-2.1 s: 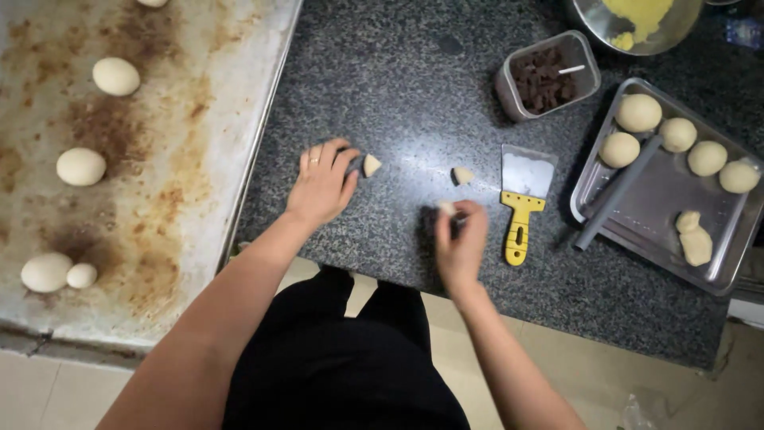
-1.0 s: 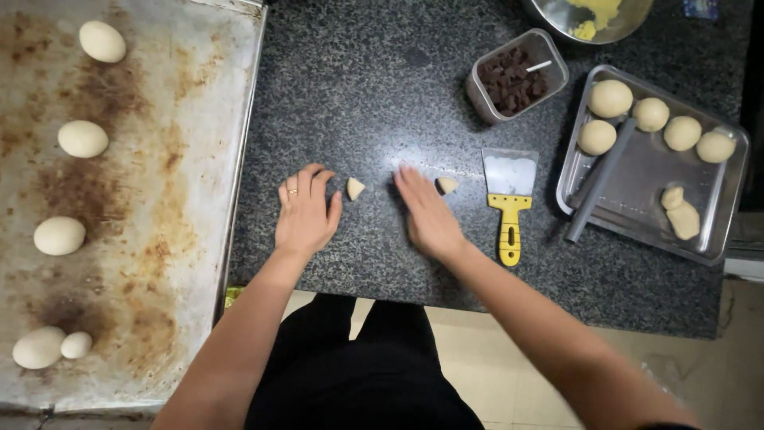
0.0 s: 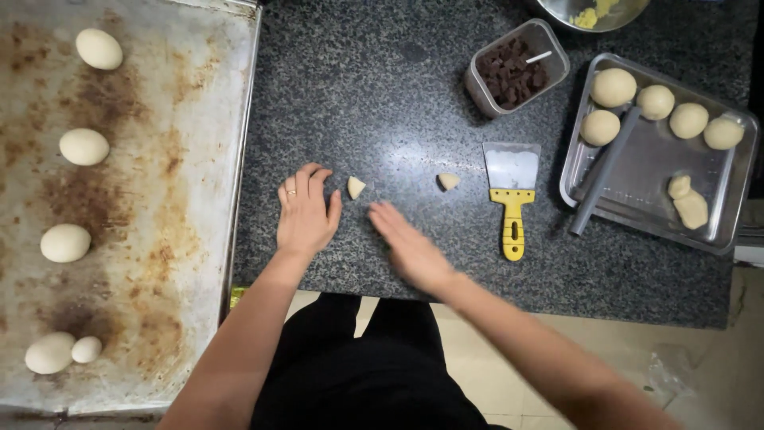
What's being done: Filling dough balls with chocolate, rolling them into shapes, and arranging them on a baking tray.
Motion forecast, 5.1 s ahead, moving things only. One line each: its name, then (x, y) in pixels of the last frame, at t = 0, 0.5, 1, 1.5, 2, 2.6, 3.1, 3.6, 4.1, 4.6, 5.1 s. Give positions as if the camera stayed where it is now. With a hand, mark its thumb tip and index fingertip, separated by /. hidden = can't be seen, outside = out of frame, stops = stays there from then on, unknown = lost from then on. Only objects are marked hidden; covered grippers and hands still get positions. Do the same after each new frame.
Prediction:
small dough piece: hidden hidden hidden hidden (397, 237) (189, 222) (101, 252) (105, 246) (109, 240) stops
left hand: (339, 194)/(329, 172) (339, 193)/(329, 171) (340, 194)/(331, 173) (337, 194)/(329, 172) (379, 253)/(404, 223) (205, 241)/(190, 218) (113, 263)/(103, 242) (167, 256)/(146, 209) (346, 189)/(341, 161) (344, 193)/(338, 167) (344, 193)/(339, 169)
right hand: (401, 240)/(374, 200) (411, 217)/(396, 174) (401, 206)/(389, 160) (371, 228)/(376, 178) (423, 241)/(428, 200) (433, 242)/(428, 208) (430, 239)/(420, 207) (436, 232)/(432, 208) (437, 198)/(421, 159) (430, 220)/(407, 184) (438, 187)/(421, 148)

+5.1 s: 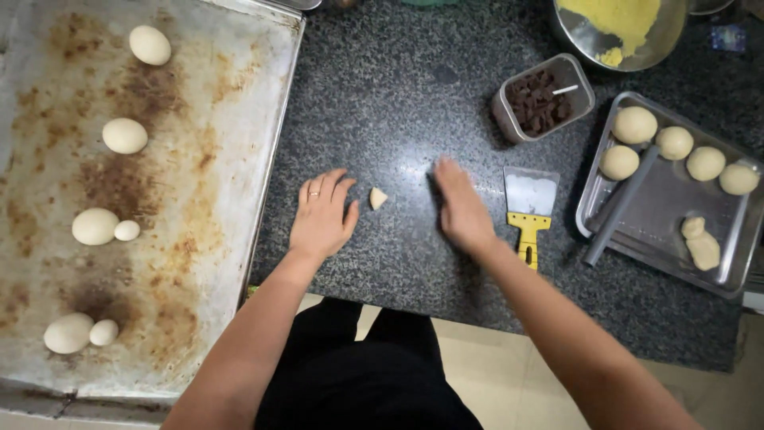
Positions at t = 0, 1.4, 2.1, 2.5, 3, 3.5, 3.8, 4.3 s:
small dough piece: (453, 211) (453, 211) (453, 211) (453, 211) (428, 227) (164, 126) (166, 135) hidden
left hand: (356, 201)/(352, 178) (355, 199)/(357, 184) (354, 201)/(357, 186) (386, 216)/(401, 199) (410, 225)/(417, 222) (171, 142)/(169, 120) (170, 148)/(170, 130) (226, 152)/(223, 110)
right hand: (447, 203)/(434, 164) (423, 197)/(410, 161) (413, 198)/(416, 155) (465, 213)/(487, 171) (470, 212)/(474, 183) (469, 205)/(471, 180) (472, 207)/(475, 182) (459, 194)/(463, 168)

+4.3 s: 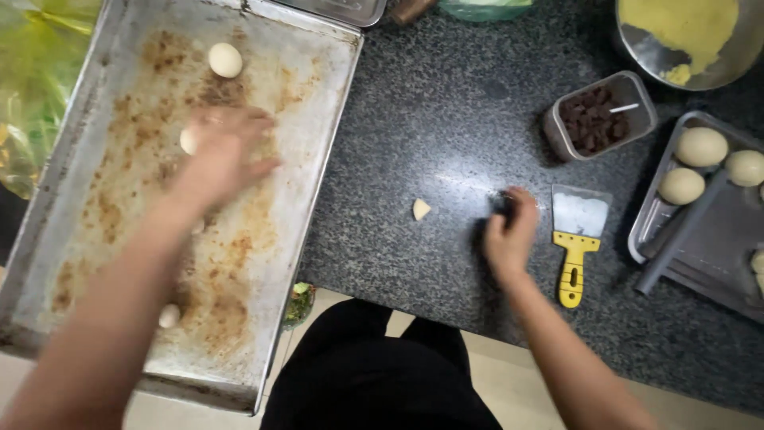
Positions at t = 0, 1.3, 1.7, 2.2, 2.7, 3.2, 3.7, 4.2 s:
small dough piece: (420, 209) (420, 209) (420, 209) (420, 209) (420, 209) (420, 209) (420, 209) (442, 221)
left hand: (276, 168)/(277, 130) (374, 197)/(375, 174) (373, 198)/(374, 175) (374, 197)/(375, 176) (376, 196)/(377, 174) (380, 198)/(382, 177) (401, 208)/(422, 186) (425, 232)/(437, 220)
right hand: (498, 216)/(503, 190) (438, 213)/(408, 178) (434, 205)/(408, 169) (450, 192)/(428, 152) (440, 177)/(429, 130) (419, 187)/(422, 139) (497, 167)/(511, 139) (489, 172)/(500, 144)

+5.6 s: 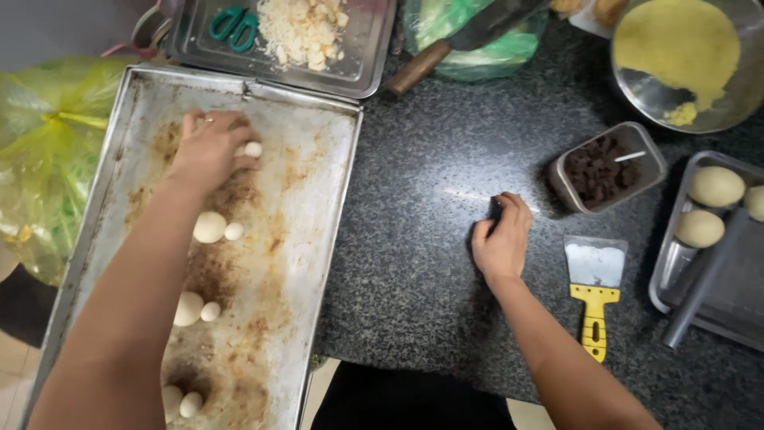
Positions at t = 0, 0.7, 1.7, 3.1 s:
elongated lump of dough: outside outside outside (688, 300)
left hand: (261, 170)/(257, 141) (562, 341)/(581, 349) outside (763, 329)/(724, 300)
right hand: (489, 224)/(496, 200) (591, 282)/(566, 268) outside outside

